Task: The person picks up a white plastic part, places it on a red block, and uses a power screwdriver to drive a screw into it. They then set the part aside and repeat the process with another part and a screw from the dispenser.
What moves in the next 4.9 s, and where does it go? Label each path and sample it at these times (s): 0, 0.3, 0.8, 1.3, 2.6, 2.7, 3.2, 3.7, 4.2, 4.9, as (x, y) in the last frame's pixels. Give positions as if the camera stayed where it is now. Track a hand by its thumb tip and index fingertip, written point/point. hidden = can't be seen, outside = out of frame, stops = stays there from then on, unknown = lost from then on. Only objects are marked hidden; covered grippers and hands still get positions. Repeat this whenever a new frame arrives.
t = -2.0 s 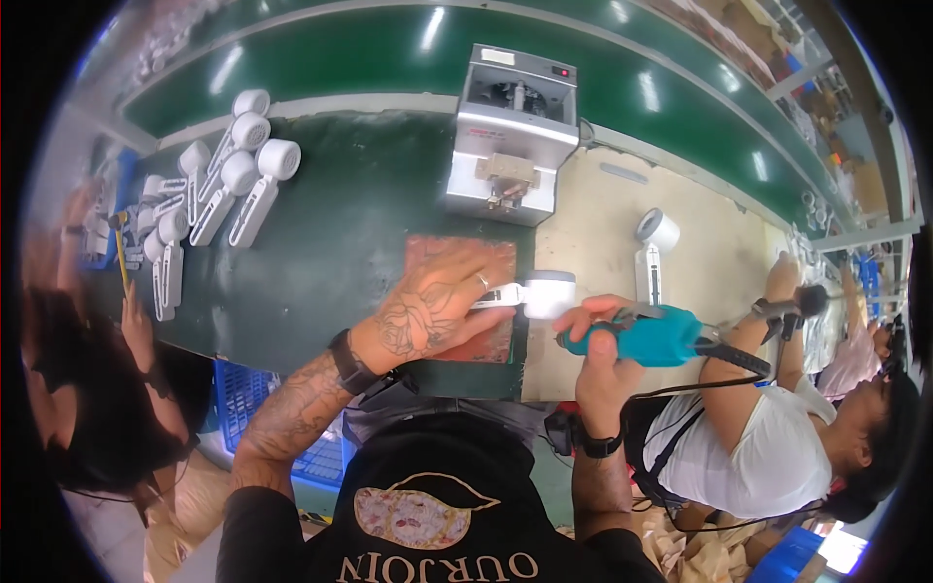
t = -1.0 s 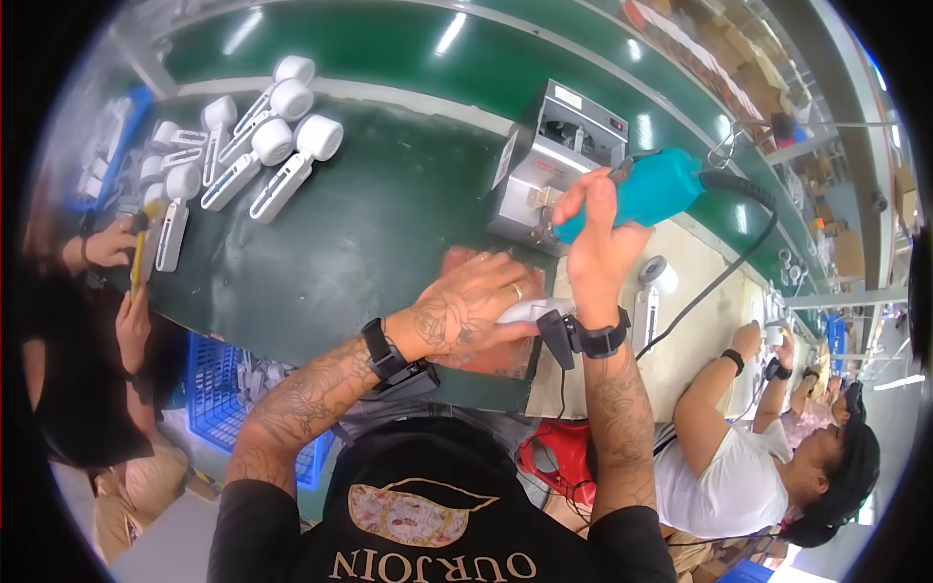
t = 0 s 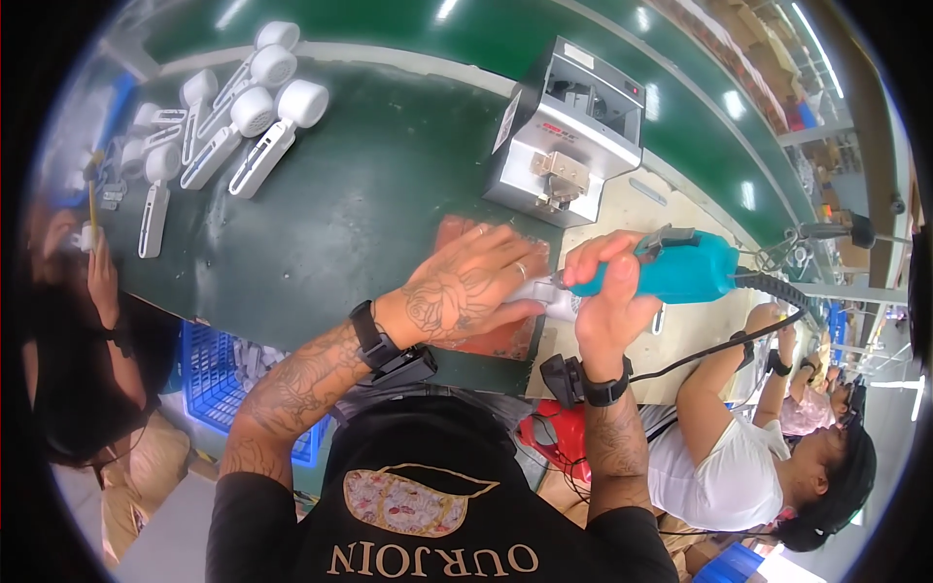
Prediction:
teal power screwdriver: (659, 270) (688, 244) (658, 176) (670, 312) (668, 364) (662, 366) (661, 378) (666, 403) (678, 341) (677, 163)
white plastic handheld fan body: (536, 294) (544, 291) (533, 286) (536, 288) (142, 158) (115, 186) (120, 195) (126, 204) stops
white plastic handheld fan body: (657, 318) (657, 318) (657, 318) (657, 318) (657, 318) (657, 318) (657, 318) (665, 269) (626, 294) (537, 280)
left hand: (533, 311)/(540, 269) (532, 306)/(537, 264) (521, 297)/(537, 257) (524, 299)/(539, 257) (165, 179)/(149, 163) (131, 194)/(113, 190) (345, 170)/(339, 121) (669, 293)/(642, 256) (587, 303)/(596, 284) (534, 301)/(543, 262)
right hand: (625, 260)/(604, 250) (658, 214)/(628, 196) (628, 160)/(607, 159) (640, 302)/(616, 265) (672, 383)/(641, 329) (660, 380)/(629, 328) (623, 382)/(615, 339) (637, 411)/(627, 358) (657, 328)/(647, 301) (647, 137)/(624, 131)

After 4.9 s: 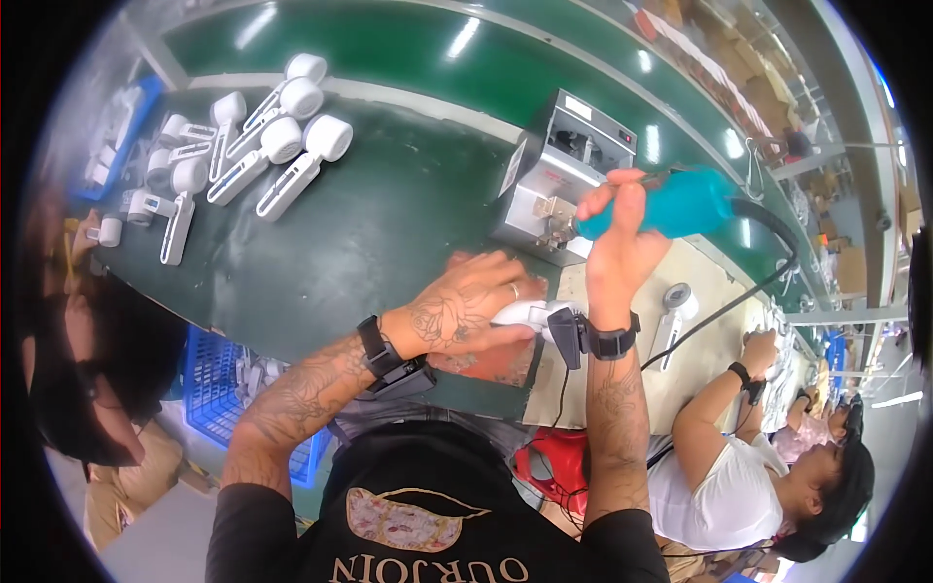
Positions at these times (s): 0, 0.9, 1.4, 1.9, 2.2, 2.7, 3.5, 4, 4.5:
teal power screwdriver: (660, 207) (643, 289) (644, 278) (650, 211) (670, 298) (644, 322) (699, 393) (664, 382) (665, 392)
white plastic handheld fan body: (531, 315) (532, 314) (534, 316) (534, 312) (541, 313) (536, 313) (504, 322) (177, 185) (179, 193)
left hand: (528, 336)/(538, 299) (525, 334)/(533, 297) (527, 333)/(537, 294) (529, 332)/(542, 292) (527, 322)/(544, 288) (525, 322)/(541, 292) (468, 327)/(476, 299) (196, 183)/(169, 176) (304, 162)/(266, 121)
right hand: (632, 184)/(614, 178) (615, 282)/(597, 263) (618, 263)/(597, 262) (617, 187)/(601, 188) (647, 280)/(622, 259) (616, 315)/(600, 295) (719, 407)/(681, 366) (679, 390)/(642, 354) (674, 400)/(642, 367)

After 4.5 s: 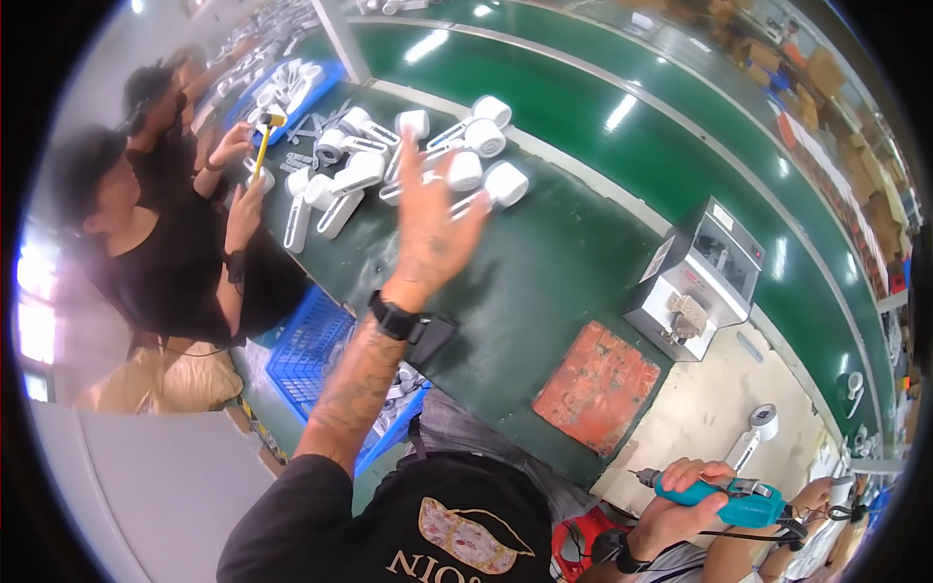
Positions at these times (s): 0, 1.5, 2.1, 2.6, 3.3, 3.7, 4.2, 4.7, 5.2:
teal power screwdriver: (720, 496) (734, 500) (738, 442) (740, 445) (772, 329) (745, 323) (750, 393) (740, 392) (767, 327)
white plastic handheld fan body: (755, 434) (667, 426) (648, 418) (650, 418) (646, 401) (646, 392) stops
left hand: (483, 199)/(459, 151) (627, 420)/(645, 405) (630, 423)/(634, 403) (628, 425)/(639, 403) (630, 409)/(642, 384) (630, 411)/(643, 380) (630, 414)/(651, 380) (631, 407)/(643, 375) (627, 404)/(650, 379)
right hand: (726, 503)/(709, 469) (726, 511)/(713, 458) (732, 437)/(720, 391) (731, 440)/(720, 392) (757, 299)/(742, 288) (724, 304)/(712, 301) (732, 373)/(718, 356) (721, 374)/(707, 370) (748, 296)/(732, 292)

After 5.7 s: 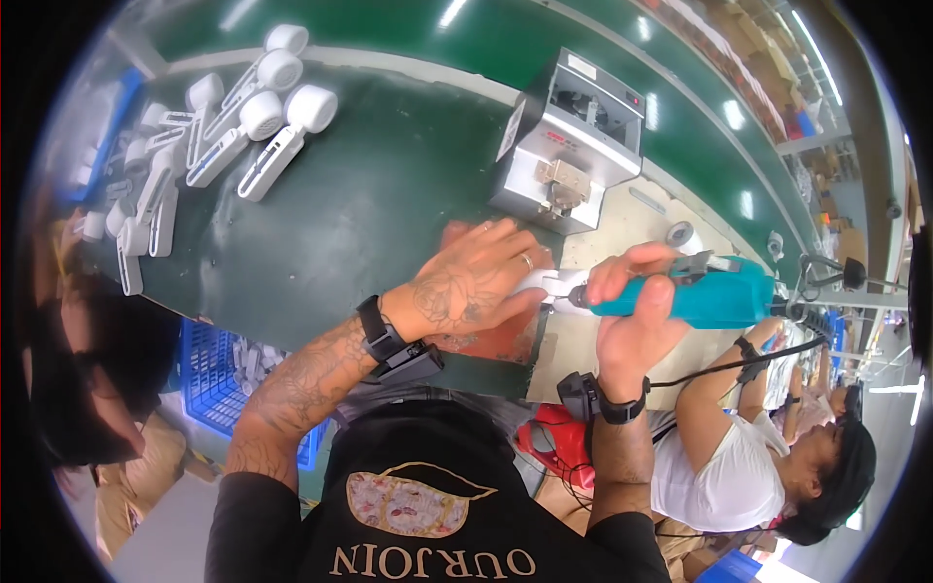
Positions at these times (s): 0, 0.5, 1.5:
teal power screwdriver: (685, 293) (662, 296) (627, 339)
left hand: (534, 294)/(545, 264) (531, 298)/(538, 265) (327, 168)/(307, 106)
right hand: (664, 284)/(634, 251) (634, 289)/(614, 275) (593, 331)/(621, 293)

